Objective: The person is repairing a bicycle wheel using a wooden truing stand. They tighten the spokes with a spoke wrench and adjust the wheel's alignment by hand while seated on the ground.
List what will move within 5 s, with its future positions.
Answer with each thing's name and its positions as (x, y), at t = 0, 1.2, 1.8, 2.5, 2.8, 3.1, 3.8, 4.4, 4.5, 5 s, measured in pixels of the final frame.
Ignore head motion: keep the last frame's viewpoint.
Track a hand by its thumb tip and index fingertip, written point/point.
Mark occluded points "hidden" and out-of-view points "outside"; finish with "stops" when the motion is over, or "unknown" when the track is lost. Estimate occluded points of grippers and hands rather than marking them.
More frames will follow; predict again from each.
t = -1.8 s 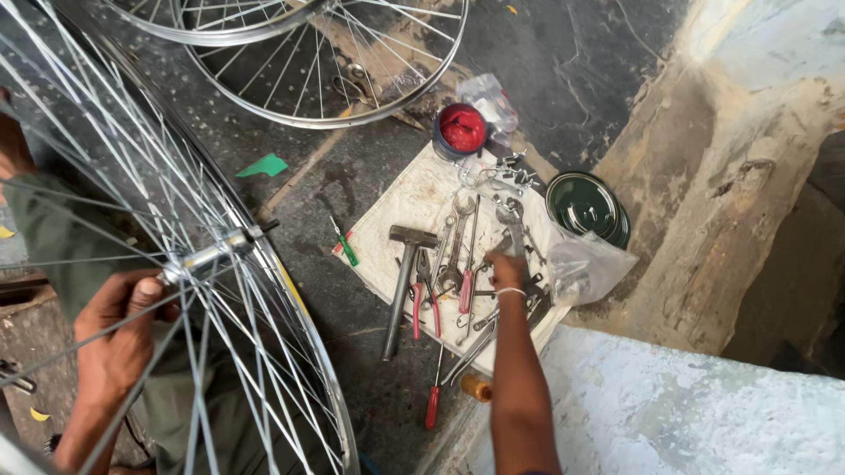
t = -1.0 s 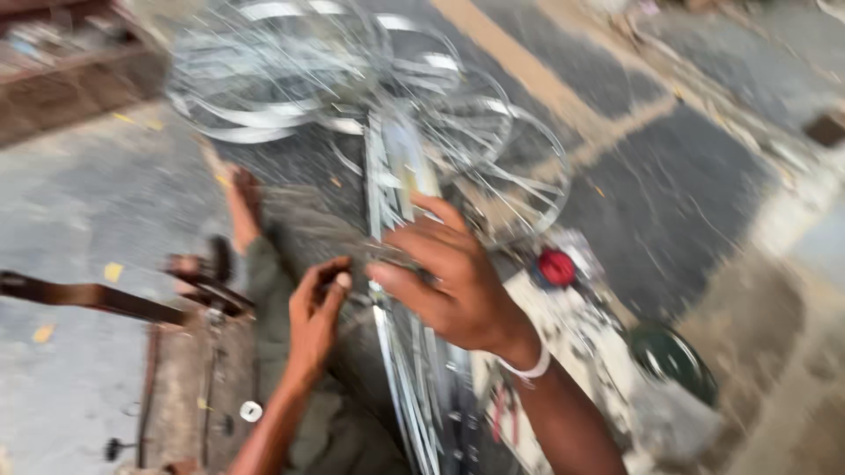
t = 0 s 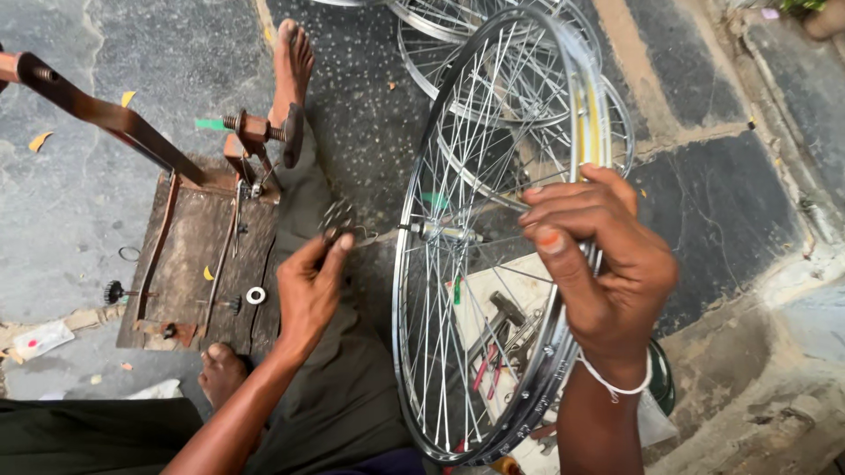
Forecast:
silver spoked bicycle wheel with yellow mark: (446, 234) (447, 226) (441, 228) (437, 232) (436, 237) (433, 245) (431, 245) (436, 239) (434, 239) (428, 238)
flat multi-hole spanner: (339, 224) (400, 210) (397, 214) (395, 214) (394, 216) (359, 228) hidden hidden hidden hidden
left hand: (350, 242)/(348, 237) (408, 220)/(397, 226) (405, 227)/(397, 235) (399, 233)/(395, 238) (399, 234)/(394, 237) (368, 249)/(350, 218) (405, 278)/(395, 253) (386, 232)/(395, 247) (385, 230)/(392, 247) (394, 260)/(404, 265)
right hand: (543, 220)/(539, 236) (485, 220)/(477, 238) (479, 219)/(477, 215) (471, 233)/(468, 229) (469, 237)/(472, 231) (467, 245)/(462, 235) (469, 243)/(464, 236) (474, 234)/(468, 232) (481, 230)/(475, 228) (474, 236)/(473, 228)

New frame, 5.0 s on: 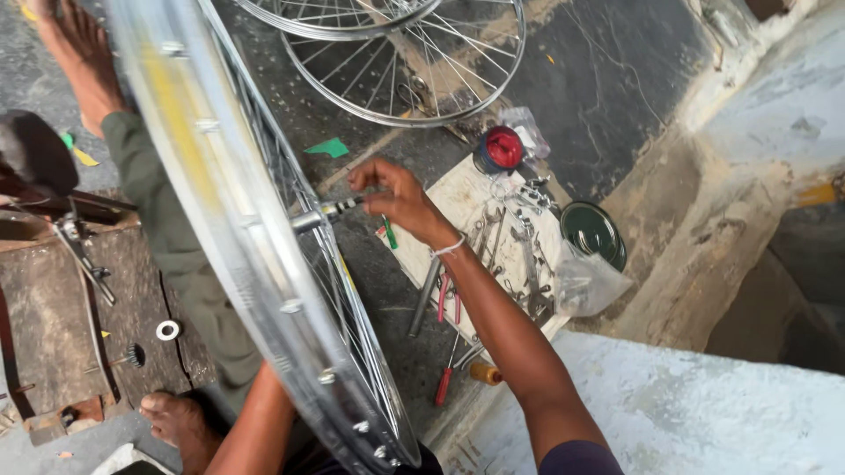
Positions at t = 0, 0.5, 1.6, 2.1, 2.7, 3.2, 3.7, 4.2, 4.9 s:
silver spoked bicycle wheel with yellow mark: (304, 222) (303, 228) (297, 217) (292, 217) (297, 220) (302, 224) (301, 226) (305, 223) (352, 236)
pink-handled pliers: (449, 290) (449, 290) (449, 290) (423, 257) (374, 253) (373, 258) (383, 263) (390, 269) hidden
left hand: (272, 264)/(292, 261) (247, 240)/(264, 238) (249, 231)/(260, 243) (278, 286)/(288, 282) (288, 286)/(298, 288) (289, 286)/(300, 291) (293, 282)/(304, 291) (296, 280)/(307, 294) (300, 241)/(312, 261)
right hand: (355, 199)/(352, 189) (346, 194)/(348, 188) (464, 285)/(465, 283) (433, 281)/(411, 242) (364, 286)/(352, 246) (379, 294)/(373, 283) (379, 283)/(376, 283) (381, 276)/(375, 280) (443, 251)/(441, 226)

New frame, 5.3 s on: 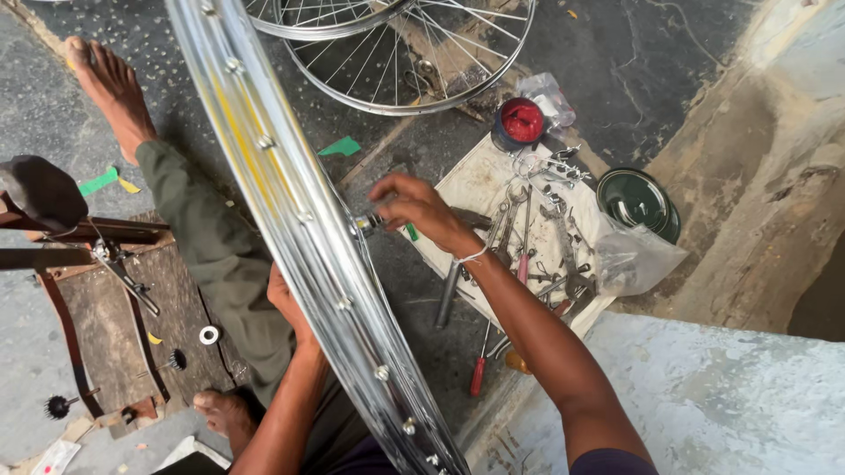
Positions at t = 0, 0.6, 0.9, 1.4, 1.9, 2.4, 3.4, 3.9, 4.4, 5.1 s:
silver spoked bicycle wheel with yellow mark: (337, 234) (350, 240) (340, 242) (338, 248) (337, 244) (339, 242) (340, 243) (343, 245) (345, 241) (350, 251)
left hand: (301, 256)/(311, 259) (290, 248)/(298, 263) (289, 259)/(298, 280) (289, 265)/(294, 280) (281, 272)/(285, 256) (288, 281)/(285, 270) (295, 278)/(302, 266) (297, 282)/(302, 266) (298, 281)/(302, 263) (298, 300)/(295, 292)
right hand: (381, 210)/(375, 203) (376, 219)/(373, 213) (393, 215)/(372, 212) (381, 192)/(377, 215) (370, 232)/(368, 228) (367, 227)/(377, 234) (391, 168)/(380, 217) (382, 180)/(386, 227) (385, 186)/(396, 237) (389, 237)/(391, 236)

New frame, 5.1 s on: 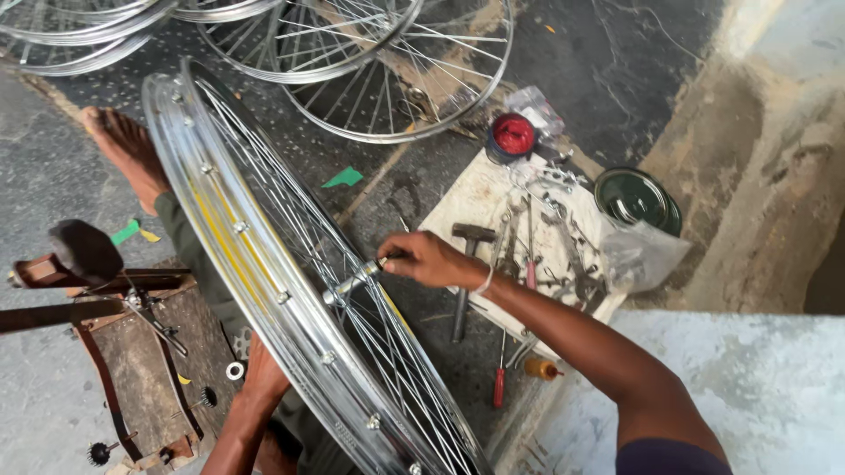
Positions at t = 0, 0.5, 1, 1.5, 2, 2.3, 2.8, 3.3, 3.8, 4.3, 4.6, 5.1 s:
silver spoked bicycle wheel with yellow mark: (351, 282) (343, 285) (365, 273) (350, 261) (353, 252) (354, 246) (355, 252) (355, 252) (354, 235) (351, 199) hidden outside
left hand: (306, 336)/(303, 327) (315, 325)/(314, 316) (281, 275)/(285, 276) (355, 311)/(304, 280) (305, 239)/(323, 274) (314, 253)/(327, 278) (310, 261)/(325, 285) (310, 260)/(324, 283) (307, 251)/(319, 254) (337, 204)/(365, 213) outside outside
right hand: (385, 265)/(387, 264) (384, 261)/(387, 262) (402, 252)/(398, 250) (380, 238)/(384, 244) (367, 222)/(376, 229) (371, 224)/(377, 227) (370, 225)/(374, 219) (371, 225)/(371, 212) (485, 246)/(436, 211) (329, 153)/(387, 72) unknown

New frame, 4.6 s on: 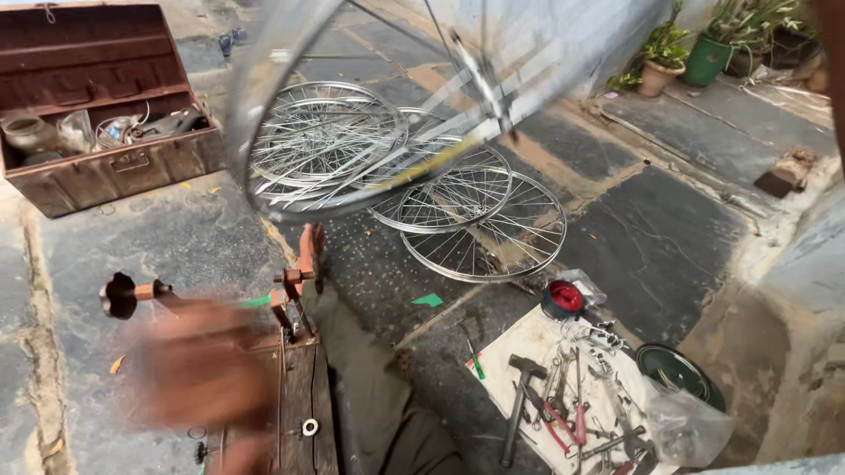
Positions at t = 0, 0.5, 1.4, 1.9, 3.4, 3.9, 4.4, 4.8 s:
silver spoked bicycle wheel with yellow mark: (482, 79) (358, 135) (157, 258) (263, 301) (260, 305) (262, 302) (230, 282) (230, 282)
truing stand with wooden base and screw knobs: (291, 376) (291, 376) (275, 373) (296, 368) (274, 355) stops
left hand: (309, 219)/(319, 183) (297, 231)/(318, 198) (308, 467)/(305, 473) outside outside (318, 460)/(316, 468) (156, 337)/(164, 339) (161, 323)/(149, 316)
right hand: (443, 157)/(468, 92) (288, 399)/(291, 362) (330, 284)/(332, 250) (352, 288)/(343, 251) (354, 275)/(346, 263) (377, 288)/(356, 279) (386, 312)/(378, 309) (392, 283)/(387, 281)

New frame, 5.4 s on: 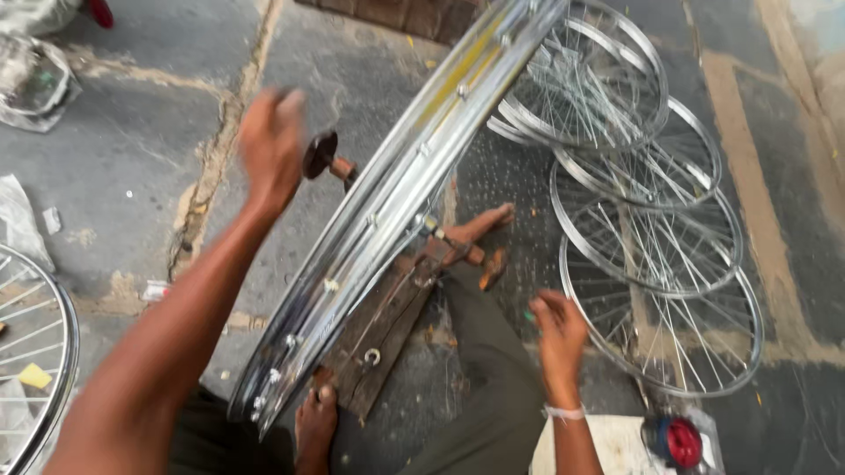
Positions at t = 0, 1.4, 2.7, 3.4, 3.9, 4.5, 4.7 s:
truing stand with wooden base and screw knobs: (380, 317) (381, 313) (381, 314) (385, 304) (379, 296) (380, 304) (378, 323)
left hand: (294, 111)/(293, 108) (324, 140)/(300, 112) (333, 131)/(317, 140) (329, 101)/(315, 118) (325, 108)/(317, 127) (319, 122)/(311, 130) (308, 154)/(301, 157)
right hand: (539, 308)/(541, 298) (475, 241)/(476, 237) (479, 225)/(471, 238) (477, 230)/(476, 237) (489, 233)/(482, 240) (476, 235)/(467, 242) (445, 274)/(465, 263)

